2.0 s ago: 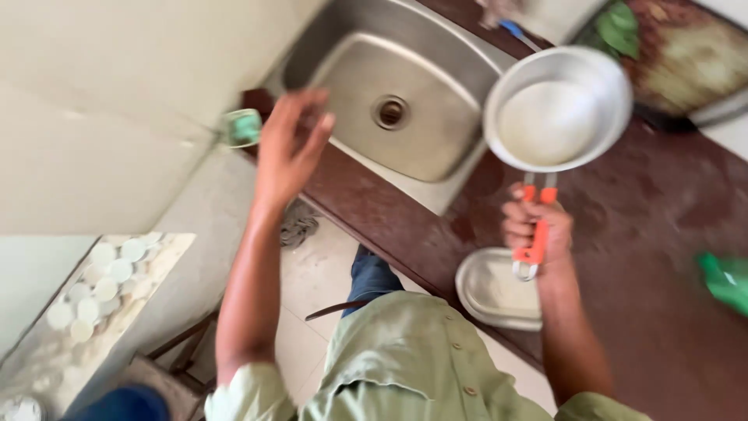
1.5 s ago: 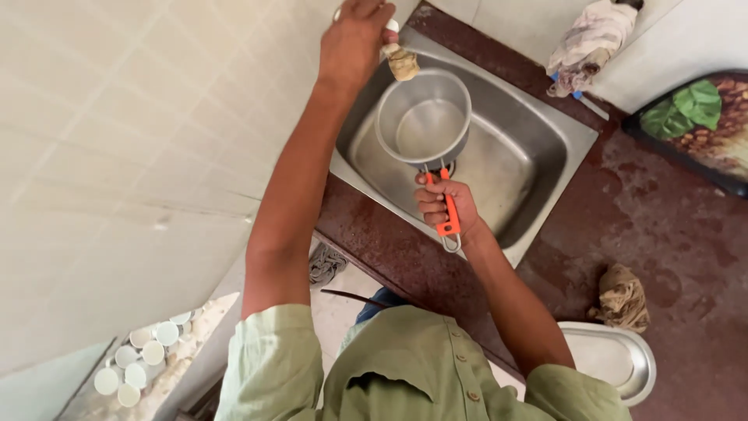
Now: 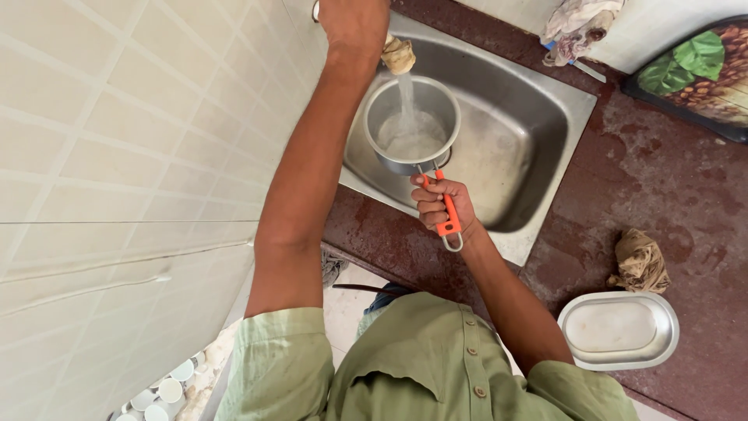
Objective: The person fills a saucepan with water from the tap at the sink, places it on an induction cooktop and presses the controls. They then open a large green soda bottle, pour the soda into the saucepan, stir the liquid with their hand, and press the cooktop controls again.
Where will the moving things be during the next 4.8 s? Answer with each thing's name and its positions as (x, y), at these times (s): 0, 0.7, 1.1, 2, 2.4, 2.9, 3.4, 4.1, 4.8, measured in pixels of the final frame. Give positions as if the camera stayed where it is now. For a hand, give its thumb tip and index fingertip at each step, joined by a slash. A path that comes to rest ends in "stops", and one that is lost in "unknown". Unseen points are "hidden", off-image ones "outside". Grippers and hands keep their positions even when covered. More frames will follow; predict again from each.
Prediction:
steel saucepan with orange handle: (413, 126) (413, 131) (413, 129) (413, 122) (413, 122) (543, 175) outside outside outside
white tap with cloth-wrapped spout: hidden (394, 42) (394, 41) (396, 37) (384, 30) (385, 6) hidden hidden hidden
right hand: (433, 187)/(427, 182) (431, 189)/(425, 185) (431, 190)/(425, 185) (429, 183)/(423, 178) (435, 182)/(429, 177) (563, 285)/(552, 270) outside outside outside

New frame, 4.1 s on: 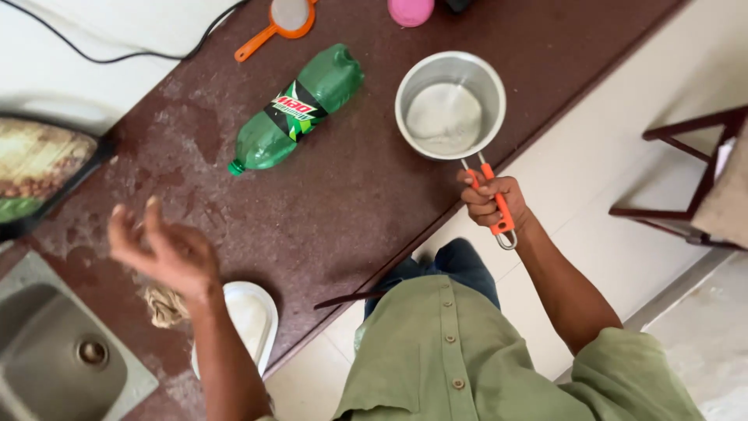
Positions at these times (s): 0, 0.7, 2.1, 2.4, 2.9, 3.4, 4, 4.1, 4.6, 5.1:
steel saucepan with orange handle: (450, 109) (409, 81) stops
left hand: (151, 223)/(149, 198) (209, 275)/(201, 241) (245, 243)/(241, 214) (242, 250)/(232, 222) (123, 82)/(35, 51) (258, 69)/(242, 26) (266, 184)/(250, 162) (277, 179)/(262, 157) (288, 173)/(272, 148) (295, 181)/(278, 158)
right hand: (486, 188)/(476, 182) (471, 135)/(459, 133) (478, 122)/(449, 142) (468, 130)/(448, 147) (571, 97)/(572, 91) (516, 72)/(527, 38) outside outside outside outside

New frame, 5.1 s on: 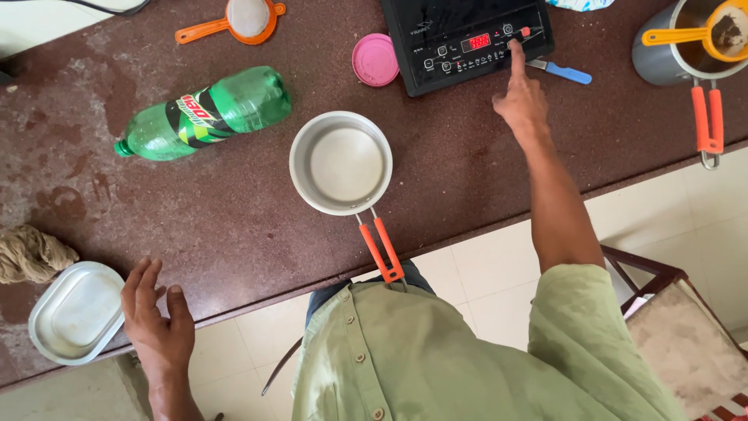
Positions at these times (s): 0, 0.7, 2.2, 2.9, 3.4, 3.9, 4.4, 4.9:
steel saucepan with orange handle: (340, 165) (340, 165) outside outside (333, 21) stops
large green soda bottle: (205, 116) (205, 116) (205, 116) (205, 116) (205, 116) (188, 146) (222, 230) (240, 245)
green bottle cap: (123, 147) (123, 147) (123, 147) (123, 147) (123, 147) (79, 116) (134, 180) (168, 204)
left hand: (171, 286)/(156, 261) (179, 298)/(166, 274) (146, 319)/(125, 298) (150, 292)/(129, 270) (161, 304)/(140, 284) (143, 341)/(115, 330) (140, 259)/(100, 211) (92, 265)/(82, 237)
right hand: (496, 100)/(520, 38) (411, 184)/(412, 182) outside/(457, 1) (481, 5)/(478, 21) (296, 124)/(277, 50) (242, 189)/(224, 127) (296, 261)/(272, 202) (318, 264)/(300, 206)

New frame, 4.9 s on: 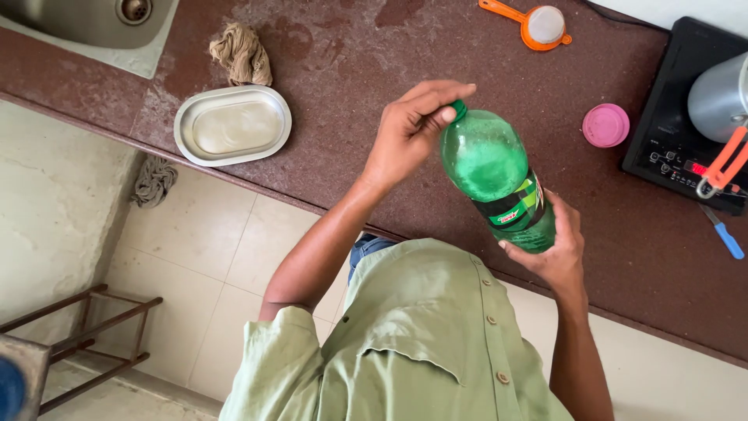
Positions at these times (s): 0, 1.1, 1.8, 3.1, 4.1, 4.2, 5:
large green soda bottle: (499, 181) (528, 193) (544, 210) (520, 195) stops
green bottle cap: (455, 110) (443, 146) (500, 174) (453, 166) (448, 160) (449, 160) (458, 161)
left hand: (455, 110)/(472, 87) (458, 153)/(463, 141) (543, 238)/(557, 183) (508, 178)/(506, 136) (493, 165)/(497, 131) (492, 166)/(496, 132) (505, 184)/(496, 131)
right hand: (504, 241)/(546, 191) (508, 224)/(577, 216) (495, 221)/(536, 206) (496, 242)/(558, 207) (500, 242)/(558, 210) (501, 243)/(560, 210) (512, 245)/(571, 217)

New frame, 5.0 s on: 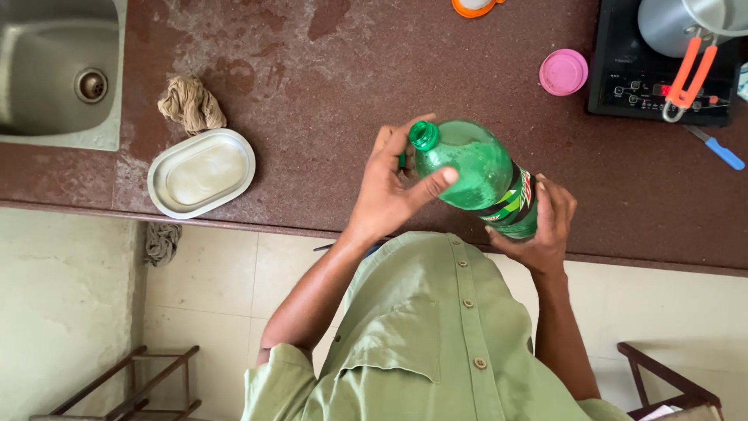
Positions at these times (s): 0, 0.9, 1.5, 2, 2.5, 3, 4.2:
large green soda bottle: (477, 178) (482, 176) (481, 175) (482, 175) (481, 174) (480, 176) (456, 170)
left hand: (452, 172)/(431, 120) (452, 180)/(443, 128) (447, 183)/(440, 125) (447, 183)/(441, 125) (445, 183)/(440, 127) (445, 185)/(440, 128) (409, 167)/(398, 138)
right hand: (490, 223)/(537, 183) (490, 221)/(538, 181) (492, 216)/(542, 180) (493, 216)/(544, 180) (493, 216)/(543, 180) (491, 217)/(540, 181) (481, 210)/(513, 164)

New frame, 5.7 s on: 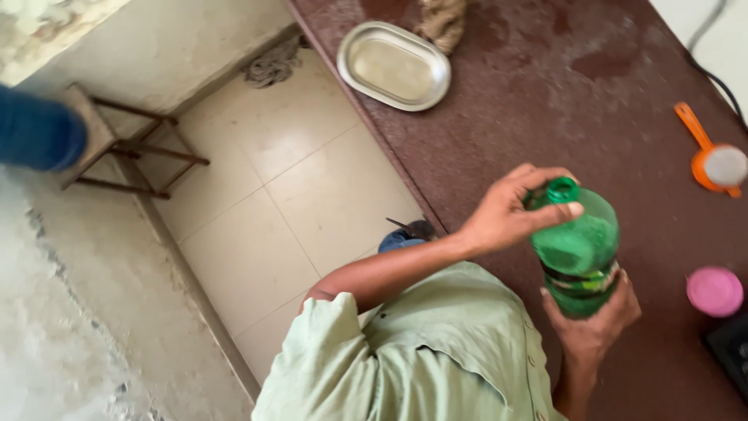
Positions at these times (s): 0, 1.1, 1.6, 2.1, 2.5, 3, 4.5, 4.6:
large green soda bottle: (577, 249) (582, 277) (593, 274) (594, 265) (593, 273) (607, 286) (612, 275) (605, 279)
green bottle cap: hidden (507, 223) (520, 216) (528, 202) (524, 189) (498, 175) hidden hidden
left hand: (572, 214)/(573, 186) (523, 256)/(502, 237) (540, 242)/(540, 245) (555, 231)/(555, 220) (558, 227)/(578, 207) (535, 190)/(524, 191) (415, 171)/(413, 179) (413, 165)/(399, 177)
right hand: (545, 289)/(621, 274) (581, 320)/(645, 313) (587, 316)/(651, 313) (577, 306)/(646, 303) (573, 311)/(647, 311) (570, 319)/(650, 324) (558, 311)/(640, 311) (557, 313)/(640, 314)

